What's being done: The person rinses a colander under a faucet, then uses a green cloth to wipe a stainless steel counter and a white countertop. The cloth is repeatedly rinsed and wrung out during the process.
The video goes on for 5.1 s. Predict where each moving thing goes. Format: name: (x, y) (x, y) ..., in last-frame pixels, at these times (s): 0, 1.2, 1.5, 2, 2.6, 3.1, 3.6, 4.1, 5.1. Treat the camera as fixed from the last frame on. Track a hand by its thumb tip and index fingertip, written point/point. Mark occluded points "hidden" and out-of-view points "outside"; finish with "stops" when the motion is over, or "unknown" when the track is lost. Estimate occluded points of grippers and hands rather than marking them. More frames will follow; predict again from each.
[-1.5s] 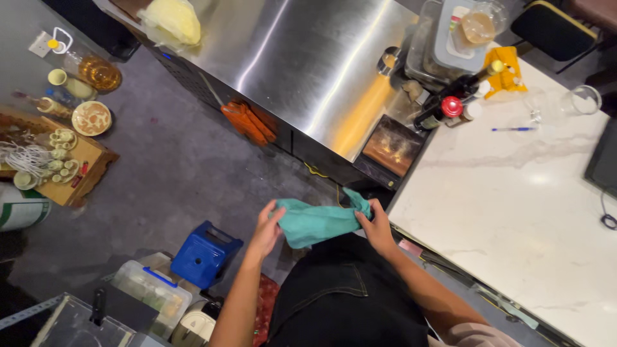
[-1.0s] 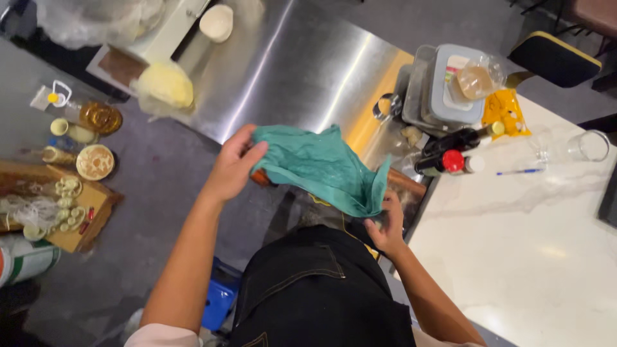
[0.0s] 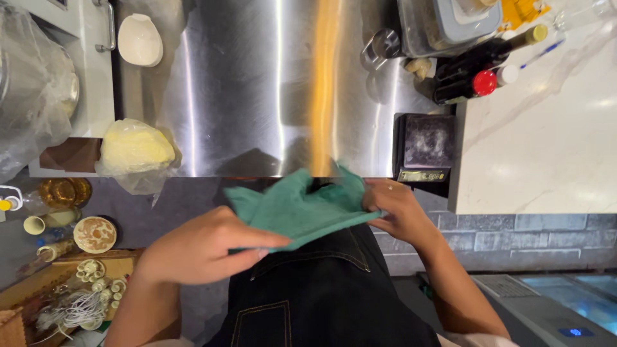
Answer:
green cloth: (304, 209) (265, 178) (280, 144) (285, 155) (306, 92) (290, 161) (298, 52) outside (247, 142)
left hand: (256, 252)/(280, 243) (192, 155)/(193, 150) (229, 134)/(230, 132) (276, 171)/(274, 161) unknown
right hand: (361, 222)/(380, 211) (327, 162)/(348, 153) (334, 134)/(337, 131) (306, 164)/(304, 144) (324, 87)/(328, 74) (306, 176)/(308, 157) (306, 66)/(317, 37) outside (259, 151)/(261, 127)

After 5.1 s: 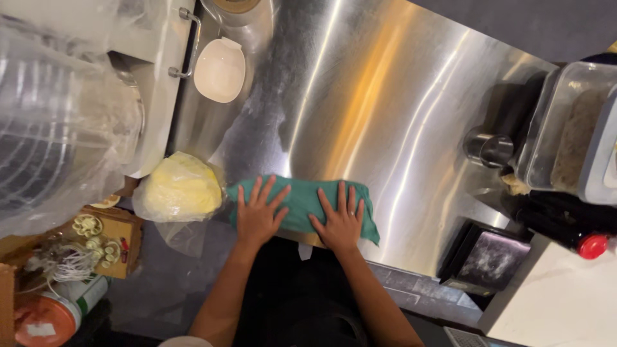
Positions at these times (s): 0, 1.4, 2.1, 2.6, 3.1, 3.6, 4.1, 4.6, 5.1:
green cloth: (303, 205) (357, 223) outside outside outside outside outside outside outside
left hand: (288, 210)/(290, 188) (312, 204)/(314, 183) (425, 346)/(425, 337) outside outside outside outside outside outside
right hand: (311, 216)/(321, 190) (393, 232)/(409, 216) outside outside outside outside outside outside outside

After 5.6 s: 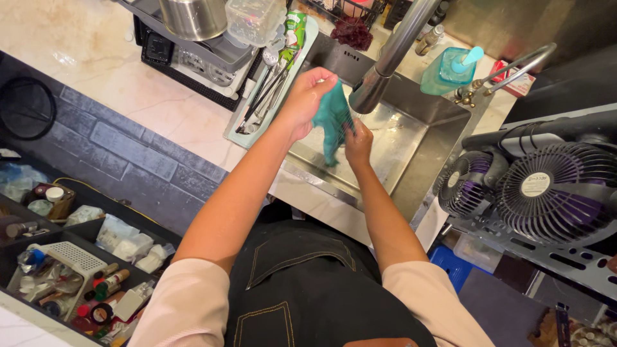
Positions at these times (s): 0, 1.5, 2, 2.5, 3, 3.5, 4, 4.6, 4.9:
green cloth: (333, 118) (344, 126) (328, 107) (321, 129) (373, 117) (401, 89) (373, 135) (366, 139) (359, 137)
left hand: (335, 83)/(337, 86) (340, 83)/(343, 86) (332, 78)/(333, 79) (280, 124)/(279, 120) (354, 124)/(359, 109) (353, 107)/(361, 95) (371, 136)/(381, 133) (347, 145)/(357, 132) (348, 134)/(355, 141)
right hand: (345, 127)/(349, 127) (352, 141)/(364, 130) (326, 122)/(331, 107) (365, 118)/(366, 95) (389, 103)/(385, 90) (407, 79)/(404, 69) (384, 153)/(353, 144) (401, 125)/(386, 131) (370, 122)/(373, 134)

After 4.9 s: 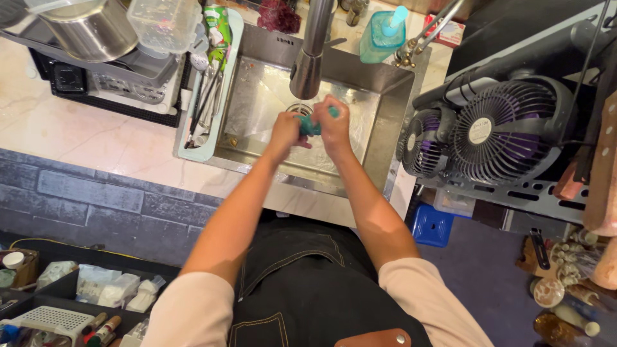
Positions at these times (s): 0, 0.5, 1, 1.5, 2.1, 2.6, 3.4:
green cloth: (311, 122) (307, 119) (326, 153) (309, 135) (318, 132) (303, 161) (200, 215)
left hand: (300, 121)/(309, 127) (293, 111)/(300, 91) (301, 143)/(325, 132) (296, 132)/(297, 134) (318, 145)/(316, 138) (286, 172)/(282, 161) (177, 209)/(177, 206)
right hand: (317, 104)/(324, 115) (306, 135)/(308, 121) (322, 157)/(324, 159) (300, 143)/(307, 136) (321, 136)/(319, 127) (300, 177)/(308, 156) (215, 229)/(217, 206)

